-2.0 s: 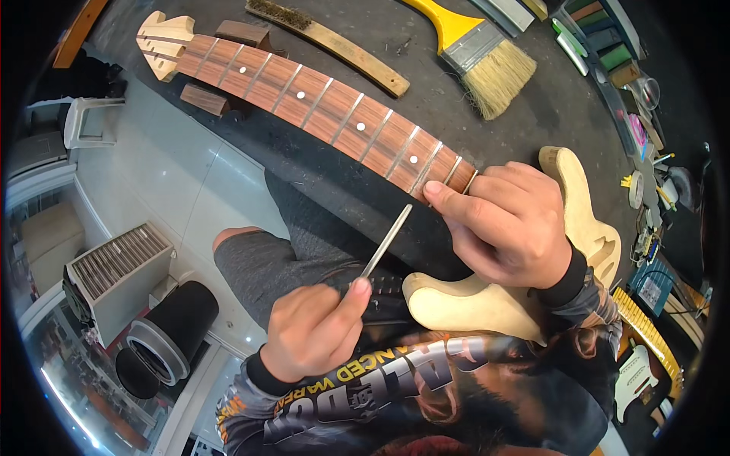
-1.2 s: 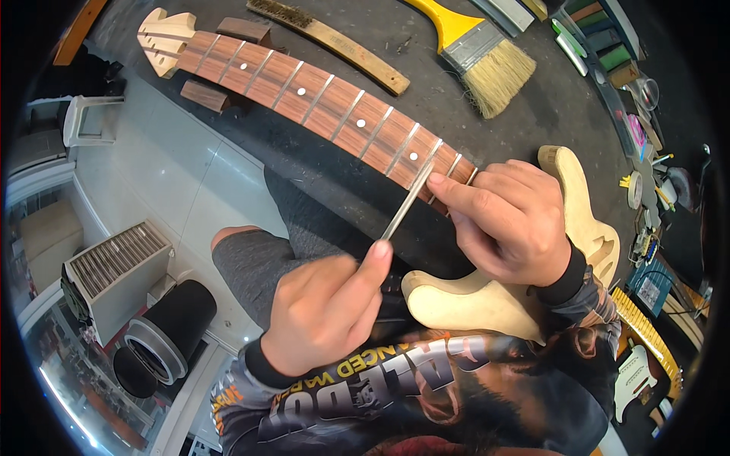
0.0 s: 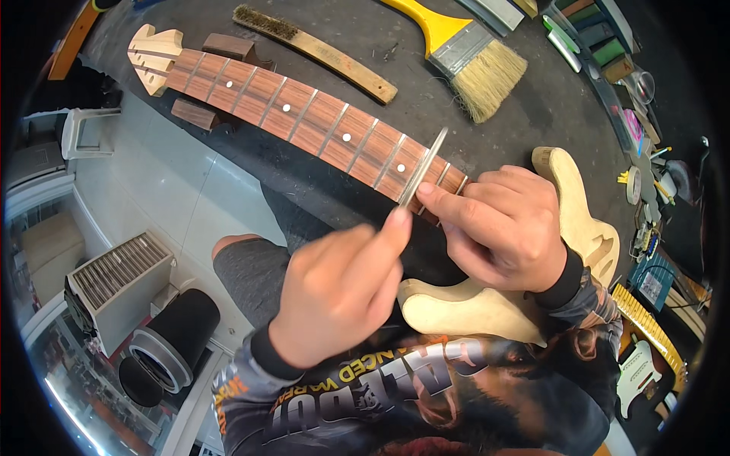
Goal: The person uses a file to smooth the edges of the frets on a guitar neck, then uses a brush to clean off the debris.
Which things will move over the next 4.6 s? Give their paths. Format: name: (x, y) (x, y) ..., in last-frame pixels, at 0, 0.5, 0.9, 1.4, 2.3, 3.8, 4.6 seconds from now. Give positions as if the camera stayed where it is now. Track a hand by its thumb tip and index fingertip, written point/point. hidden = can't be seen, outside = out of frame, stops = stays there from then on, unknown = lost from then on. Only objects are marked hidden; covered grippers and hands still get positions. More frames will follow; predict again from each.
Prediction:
metal fret file with yellow-black handle: (417, 178) (420, 181) (415, 192) (399, 211) (411, 191) (393, 220) (408, 192)
left hand: (375, 242)/(409, 206) (377, 248)/(413, 206) (374, 262)/(400, 223) (367, 264)/(393, 234) (374, 264)/(400, 218) (356, 277)/(382, 246) (371, 253)/(401, 221)

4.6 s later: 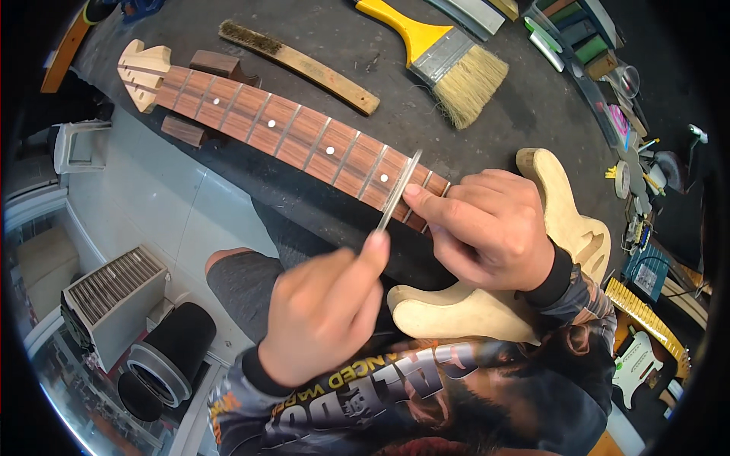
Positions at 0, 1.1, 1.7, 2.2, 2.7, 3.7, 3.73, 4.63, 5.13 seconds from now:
metal fret file with yellow-black handle: (394, 201) (412, 162) (370, 245) (356, 273) (372, 239) (156, 242) (156, 243) (214, 244) (219, 278)
yellow-handled paintbrush: (437, 52) (437, 52) (437, 52) (437, 52) (437, 52) (434, 52) (434, 52) (398, 7) (132, 269)
left hand: (359, 262)/(388, 230) (376, 223)/(405, 193) (337, 296)/(357, 277) (328, 324)/(342, 299) (341, 287)/(360, 269) (162, 270)/(157, 239) (159, 269)/(157, 236) (209, 270)/(218, 256) (215, 286)/(224, 276)
right hand: (437, 222)/(411, 192) (445, 221)/(414, 202) (448, 221)/(419, 204) (448, 218)/(420, 203) (446, 220)/(422, 204) (425, 75)/(450, 21) (427, 76)/(453, 21) (352, 59)/outside (170, 251)/(126, 183)

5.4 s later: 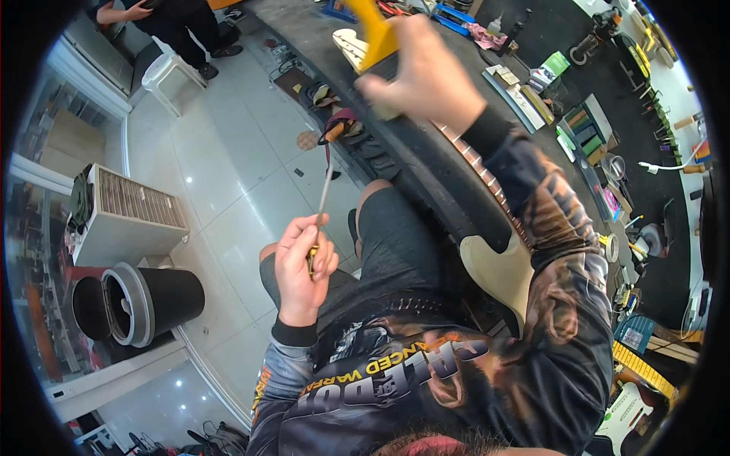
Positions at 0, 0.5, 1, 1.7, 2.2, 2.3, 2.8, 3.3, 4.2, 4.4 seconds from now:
metal fret file with yellow-black handle: (323, 205) (329, 197) (316, 213) (328, 210) (314, 216) (313, 216) (328, 205) (305, 201) (291, 207) (313, 208)
yellow-handled paintbrush: (381, 48) (452, 86) (493, 115) stops
wooden wire brush: (446, 105) (446, 105) (458, 42) (353, 180) (363, 182) (364, 180) (353, 196) (357, 200) (374, 169) (367, 165)
left hand: (309, 220)/(325, 212) (315, 211)/(331, 201) (307, 229)/(320, 216) (314, 223)/(316, 215) (309, 228)/(309, 219) (307, 228)/(307, 220) (320, 220)/(320, 211) (303, 215)/(305, 209) (287, 220)/(284, 219) (302, 223)/(295, 218)
right hand: (373, 81)/(391, 32) (463, 103)/(469, 84) (471, 64)/(463, 68) (385, 181)/(392, 188) (392, 184)/(399, 198) (394, 185)/(401, 200) (386, 198)/(389, 200) (386, 202)/(392, 204) (407, 179)/(412, 188) (402, 174)/(408, 187)

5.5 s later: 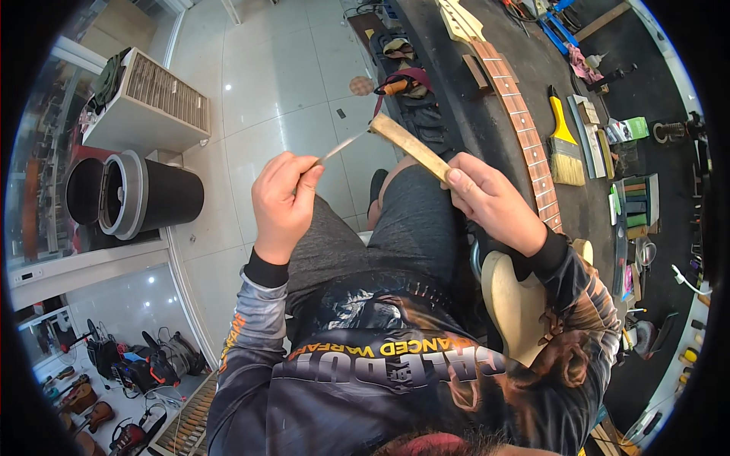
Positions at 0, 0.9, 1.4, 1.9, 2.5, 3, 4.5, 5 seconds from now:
metal fret file with yellow-black handle: (331, 154) (331, 138) (327, 136) (388, 138) (261, 110) (316, 113) (525, 212) (516, 218)
wooden wire brush: (420, 152) (405, 141) (407, 159) (378, 156) (484, 90) (549, 114) (575, 151) (575, 151)
left hand: (325, 166)/(318, 164) (326, 154)/(321, 153) (327, 154)/(321, 151) (356, 157)/(352, 156) (266, 127)/(276, 128) (310, 122)/(327, 121) (497, 224)/(517, 214) (487, 226)/(511, 222)
right hand: (445, 169)/(446, 189) (435, 161)/(439, 175) (430, 174)/(434, 185) (414, 173)/(420, 182) (509, 121)/(501, 121) (559, 138)/(560, 122) (517, 260)/(547, 214) (517, 259)/(547, 214)

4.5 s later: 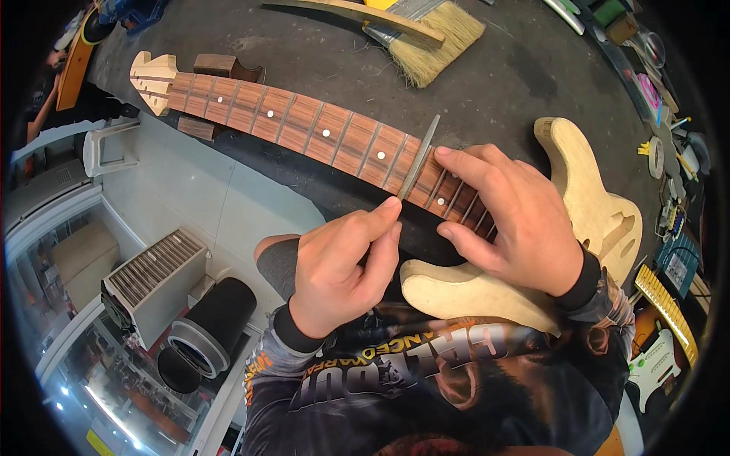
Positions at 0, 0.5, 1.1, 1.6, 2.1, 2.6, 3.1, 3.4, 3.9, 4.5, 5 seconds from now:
metal fret file with yellow-black handle: (414, 170) (408, 189) (423, 159) (392, 221) (394, 214) (377, 232) (424, 166) (377, 241) (423, 168) (393, 222) (382, 236)
left hand: (387, 222)/(397, 198) (378, 233)/(393, 217) (390, 221)/(407, 196) (363, 262)/(373, 254) (374, 252)/(389, 226) (353, 272)/(360, 268) (389, 227)/(407, 204) (356, 283)/(360, 271) (389, 227)/(404, 207) (370, 268)/(379, 242) (358, 277)/(365, 266)

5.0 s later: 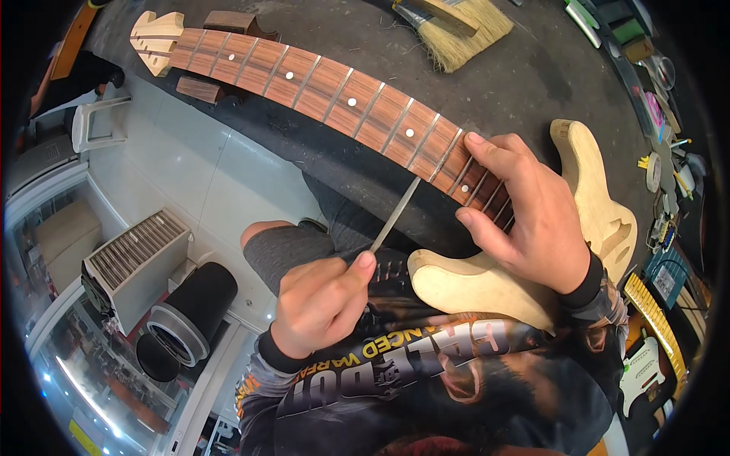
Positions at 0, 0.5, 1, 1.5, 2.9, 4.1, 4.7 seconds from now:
metal fret file with yellow-black handle: (391, 222) (403, 208) (436, 156) (439, 157) (441, 156) (411, 193) (433, 178)
left hand: (361, 265)/(373, 253) (377, 256)/(398, 225) (393, 219)/(412, 202) (403, 214)/(418, 198) (399, 225)/(421, 188) (384, 231)/(382, 213) (386, 230)/(411, 204)
right hand: (467, 209)/(469, 137) (466, 213)/(469, 140) (463, 214)/(464, 143) (465, 215)/(468, 140) (465, 211)/(469, 139) (484, 201)/(449, 168) (479, 203)/(462, 158)

